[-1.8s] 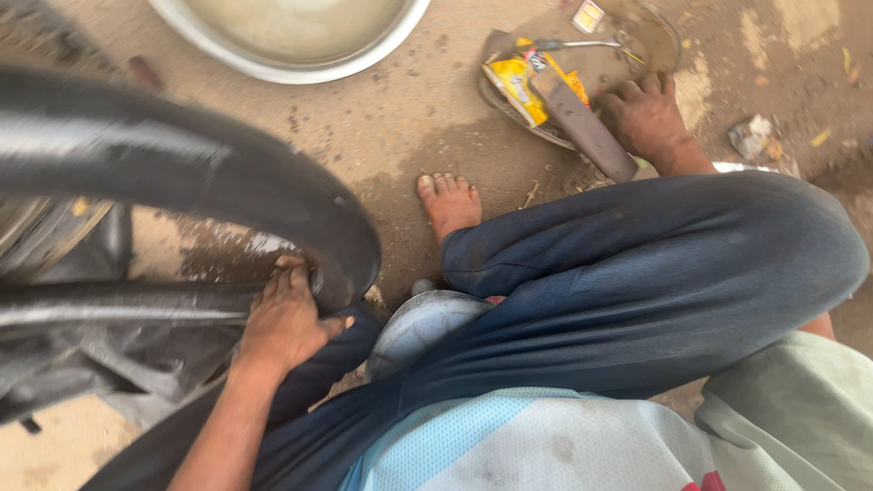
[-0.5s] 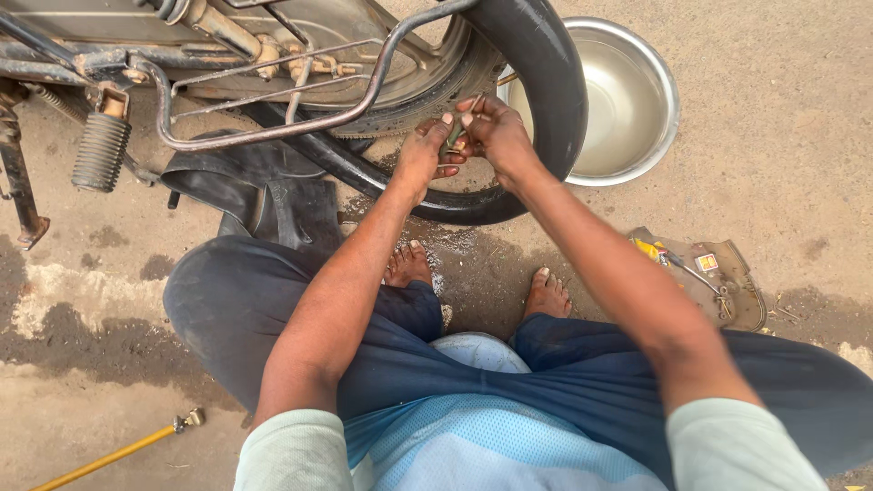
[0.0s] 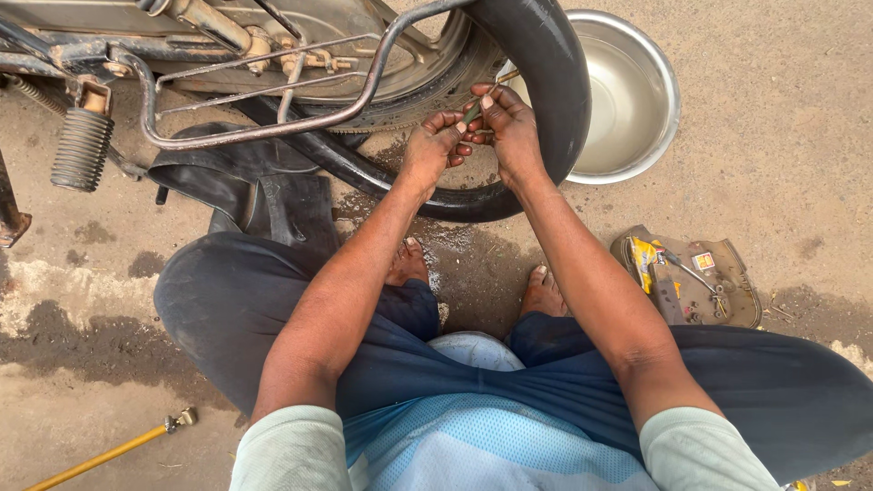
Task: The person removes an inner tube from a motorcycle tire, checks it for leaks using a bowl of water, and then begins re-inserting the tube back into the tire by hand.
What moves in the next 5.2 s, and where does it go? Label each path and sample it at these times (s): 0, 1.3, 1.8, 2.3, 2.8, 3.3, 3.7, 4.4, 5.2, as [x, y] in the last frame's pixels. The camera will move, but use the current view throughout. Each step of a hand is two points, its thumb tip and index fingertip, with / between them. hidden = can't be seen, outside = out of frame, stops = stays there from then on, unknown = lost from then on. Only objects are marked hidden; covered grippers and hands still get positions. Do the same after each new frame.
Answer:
black inner tube: [557, 89] [565, 94] [564, 92] [565, 87] [566, 83] [570, 79] [551, 157] [477, 207] [476, 201]
small green valve tool: [472, 115] [464, 109] [467, 113] [466, 114] [461, 109] [470, 100] [473, 93] stops
left hand: [461, 127]/[465, 121] [456, 109]/[457, 121] [458, 111]/[457, 121] [460, 111]/[459, 117] [443, 93]/[458, 128] [459, 110]/[460, 125] [456, 92]/[467, 105] [467, 101]/[470, 101] [450, 95]/[464, 123]
right hand: [485, 99]/[472, 90] [478, 90]/[482, 98] [478, 93]/[481, 98] [480, 94]/[486, 104] [483, 95]/[478, 84] [492, 85]/[487, 84] stops

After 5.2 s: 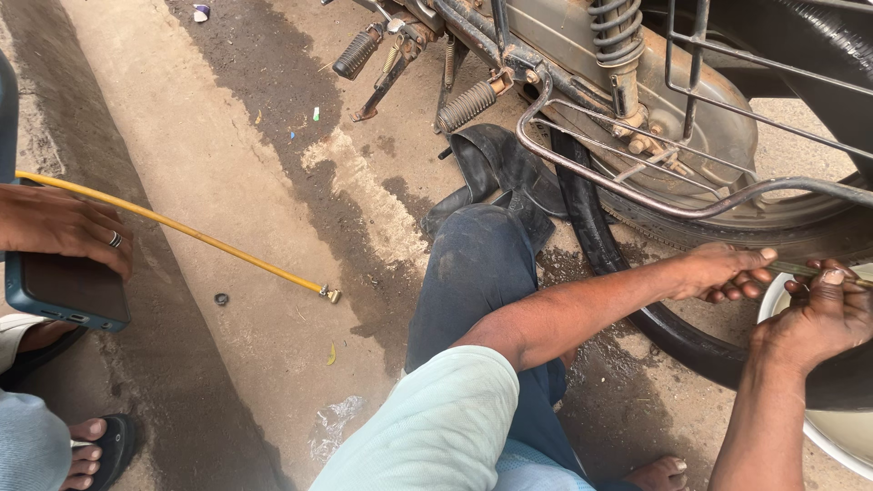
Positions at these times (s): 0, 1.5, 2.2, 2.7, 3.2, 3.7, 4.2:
black inner tube: [709, 355] outside outside outside outside outside outside
small green valve tool: [791, 269] [814, 275] [829, 298] [818, 293] [808, 290] [800, 286] [799, 286]
left hand: [764, 254]/[752, 286] [801, 265]/[784, 270] [805, 281]/[796, 298] [805, 265]/[782, 289] [784, 275]/[778, 278] [790, 263]/[778, 278] [780, 275]/[773, 280]
right hand: [824, 271]/[824, 276] [868, 283]/outside outside outside outside outside [864, 297]/[867, 296]

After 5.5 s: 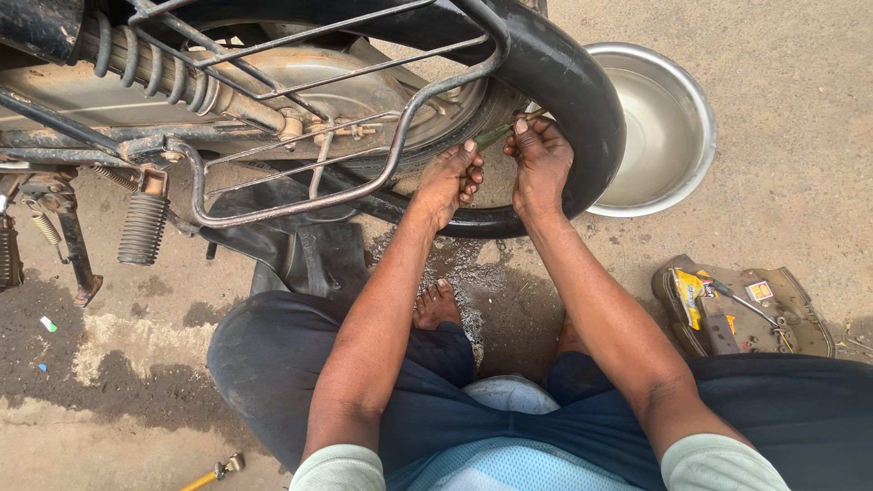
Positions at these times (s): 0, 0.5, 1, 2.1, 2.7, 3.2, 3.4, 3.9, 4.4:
black inner tube: [589, 109] [587, 106] [584, 104] [583, 131] [572, 157] [568, 146] [570, 127] [614, 136] [422, 198]
small green valve tool: [490, 138] [484, 141] [485, 145] [654, 92] [594, 156] stops
left hand: [473, 140]/[477, 163] [458, 134]/[471, 167] [460, 139]/[472, 168] [481, 226]/[468, 203] [484, 240]/[472, 211] [496, 249]/[484, 198] [496, 252]/[485, 203] [505, 297]/[499, 262] [157, 284]/[175, 248]
right hand: [521, 122]/[520, 122] [515, 126]/[516, 117] [517, 123]/[512, 120] [713, 54]/[710, 67] [682, 151]/[675, 146] [647, 113]/[627, 115] [570, 159]/[563, 132] [624, 136]/[603, 109] [521, 243]/[505, 217]

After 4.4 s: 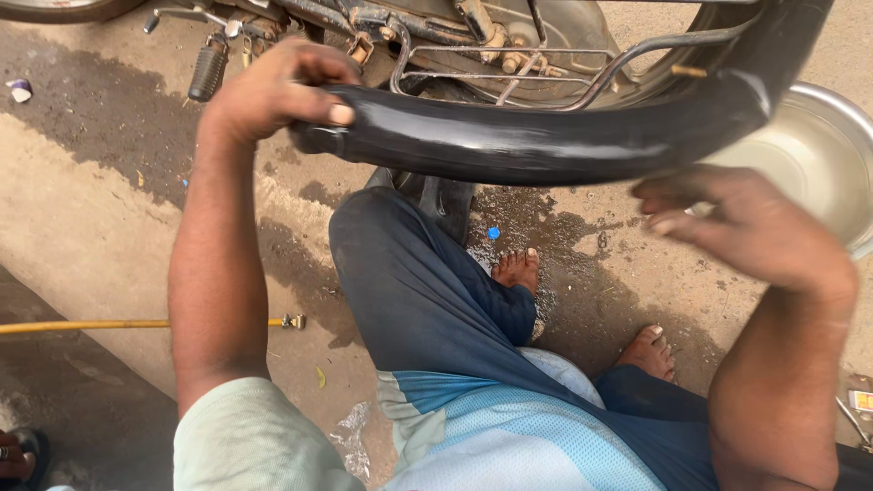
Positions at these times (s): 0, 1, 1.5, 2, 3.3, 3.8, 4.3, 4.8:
black inner tube: [587, 143] [587, 66] [557, 141] [521, 173] [419, 179] [461, 188] [512, 92] [510, 91]
motorcycle rear wheel with tire: [614, 61] [614, 61] [614, 61] [614, 61] [626, 57] [643, 50] [630, 27] [627, 51]
left hand: [338, 119]/[353, 102] [395, 0]/outside [360, 14]/outside [286, 45]/[283, 51] [577, 145]/[573, 116] [571, 128]/[551, 117] [523, 128]/[503, 121] [531, 133]/[510, 125]
right hand: [662, 228]/[650, 201] [679, 149]/[775, 56] [625, 181]/[632, 180] [586, 183]/[594, 151] [661, 82]/[674, 87] [575, 130]/[608, 115] [637, 116]/[660, 118] [551, 137]/[565, 146]

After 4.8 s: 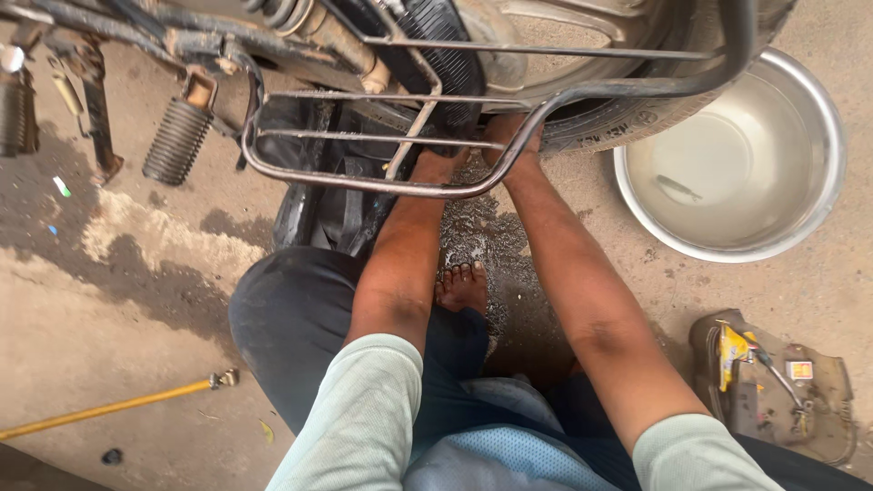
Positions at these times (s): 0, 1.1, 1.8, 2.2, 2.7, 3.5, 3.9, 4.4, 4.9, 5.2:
black inner tube: [443, 82] [434, 88] [438, 104] [429, 105] [449, 113] [441, 116] [442, 122] [443, 109] [443, 114] [432, 114]
motorcycle rear wheel with tire: [580, 61] [578, 73] [573, 77] [561, 74] [574, 100] [573, 90] [574, 83] [579, 85] [588, 85] [583, 90]
left hand: [471, 136]/[447, 121] [499, 135]/[475, 118] [468, 149]/[445, 134] [467, 154]/[446, 140] [472, 145]/[449, 129] [487, 161]/[464, 147] [478, 160]/[456, 149] [488, 140]/[467, 128] [482, 144]/[461, 133] [480, 143]/[459, 133]
right hand: [494, 141]/[510, 149] [514, 143]/[519, 138] [560, 145]/[580, 125] [495, 155]/[502, 160] [629, 124]/[643, 118] [499, 154]/[504, 159] [548, 169]/[557, 160] [547, 169]/[551, 161] [535, 155]/[541, 162] [543, 180]/[549, 163]

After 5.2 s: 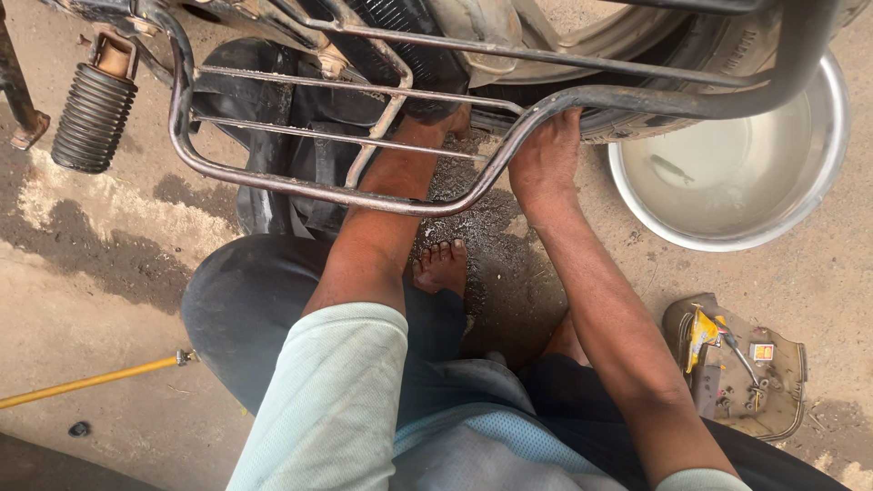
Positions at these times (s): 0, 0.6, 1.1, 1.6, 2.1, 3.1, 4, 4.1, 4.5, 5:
black inner tube: [416, 68] [424, 65] [420, 57] [428, 58] [415, 55] [430, 150] stops
black rubber sheet: [311, 157] [311, 157] [311, 157] [311, 157] [311, 157] [311, 157] [194, 194] [40, 216] outside outside
motorcycle rear wheel with tire: [593, 55] [602, 48] [604, 50] [595, 50] [586, 50] [535, 123] stops
left hand: [471, 106]/[448, 91] [469, 105]/[446, 93] [468, 106]/[445, 94] [475, 104]/[452, 94] [476, 109]/[453, 98] [341, 210]/[329, 152] [9, 297]/outside outside outside outside
right hand: [539, 156]/[547, 136] [542, 147]/[549, 134] [538, 149]/[548, 138] [539, 134]/[543, 112] [527, 134]/[535, 113] [516, 170]/[530, 147] [540, 214]/[548, 196] [537, 209]/[548, 190] [526, 216]/[536, 192] [503, 234]/[510, 196]

